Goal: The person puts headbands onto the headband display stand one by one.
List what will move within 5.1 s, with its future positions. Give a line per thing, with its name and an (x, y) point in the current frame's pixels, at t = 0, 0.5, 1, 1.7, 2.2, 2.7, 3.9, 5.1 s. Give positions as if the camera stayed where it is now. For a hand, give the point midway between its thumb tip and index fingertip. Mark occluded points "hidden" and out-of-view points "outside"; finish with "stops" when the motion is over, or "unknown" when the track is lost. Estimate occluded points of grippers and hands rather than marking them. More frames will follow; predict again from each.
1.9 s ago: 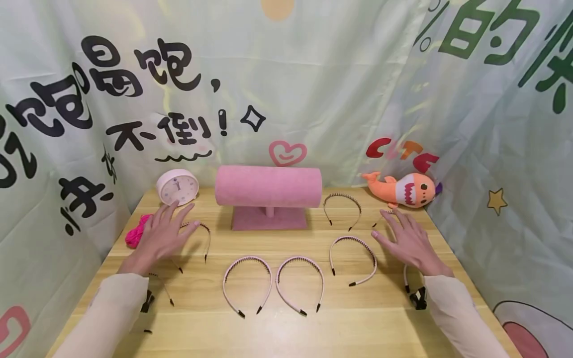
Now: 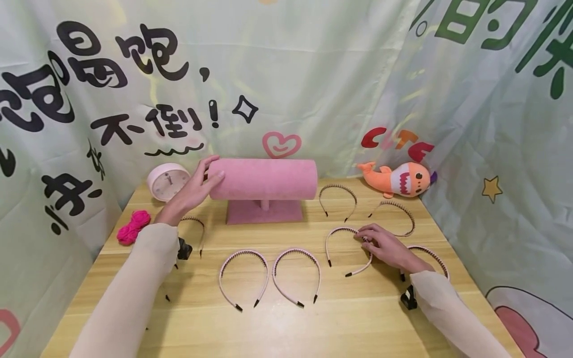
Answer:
pink toothed headband: (349, 250) (348, 247) (352, 247) (359, 231) (354, 206) (342, 193) (316, 180) (308, 181)
right hand: (364, 242) (364, 237) (370, 232) (379, 219) (374, 197) (358, 182) (323, 168) (317, 168)

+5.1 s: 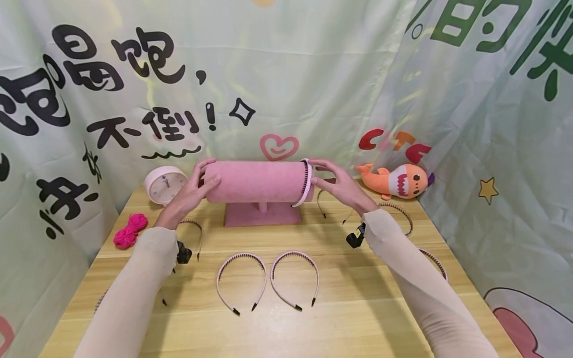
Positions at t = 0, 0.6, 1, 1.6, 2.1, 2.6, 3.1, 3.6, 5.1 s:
pink toothed headband: (305, 183) (293, 183) (285, 183) (273, 184) (266, 185) stops
right hand: (314, 170) (300, 169) (290, 169) (280, 170) (272, 169) (268, 169) (278, 173) (299, 192) (300, 264)

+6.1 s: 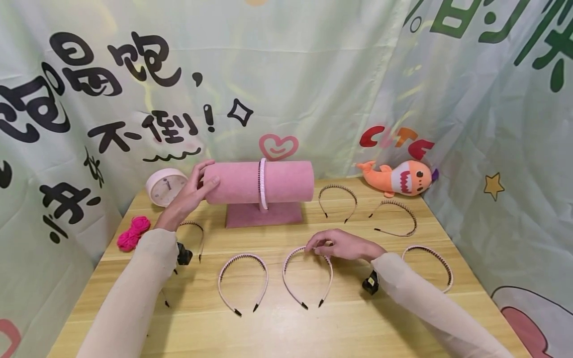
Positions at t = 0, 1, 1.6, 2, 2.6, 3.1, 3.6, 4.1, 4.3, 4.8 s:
pink toothed headband: (307, 275) (327, 241) (332, 206) (331, 190) (320, 181) (312, 180) (310, 181) (306, 181) (301, 181) (291, 182)
right hand: (315, 253) (342, 228) (349, 201) (343, 185) (325, 176) (316, 170) (317, 170) (311, 171) (306, 170) (296, 170)

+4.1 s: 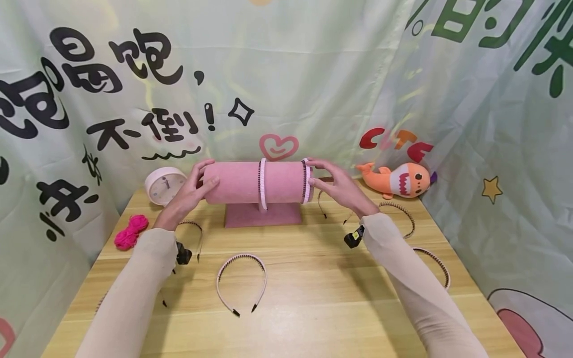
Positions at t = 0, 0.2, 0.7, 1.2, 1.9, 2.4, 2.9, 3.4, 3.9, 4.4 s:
pink toothed headband: (306, 182) (301, 182) (292, 183) (284, 182) (275, 183) stops
right hand: (312, 172) (307, 171) (297, 170) (289, 170) (279, 171) (279, 164) (274, 186) (260, 231) (253, 253) (251, 265)

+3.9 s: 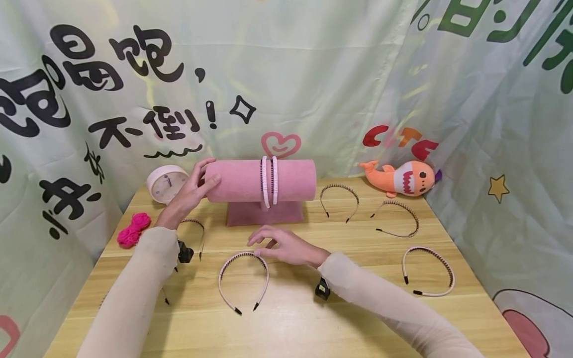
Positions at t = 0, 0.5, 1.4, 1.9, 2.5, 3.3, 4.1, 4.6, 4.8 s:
pink toothed headband: (244, 280) (244, 279) (244, 283) (257, 280) (275, 264) (313, 233) (339, 211) (332, 187) (327, 181)
right hand: (255, 252) (253, 264) (252, 264) (265, 257) (289, 242) (323, 219) (350, 197) (339, 176) (332, 171)

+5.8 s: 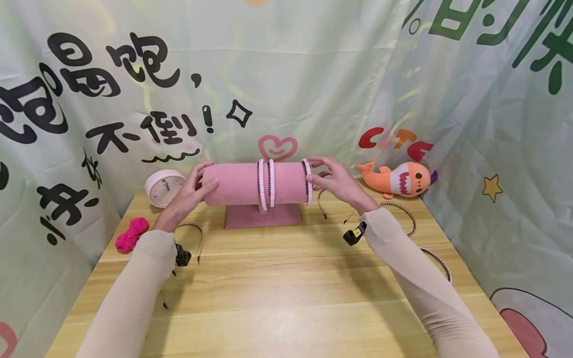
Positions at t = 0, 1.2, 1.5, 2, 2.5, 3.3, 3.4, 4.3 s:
pink toothed headband: (308, 182) (296, 183) (287, 184) (278, 185) (274, 184) stops
right hand: (311, 168) (299, 173) (290, 173) (281, 174) (277, 174) (278, 171) (283, 170) (361, 184)

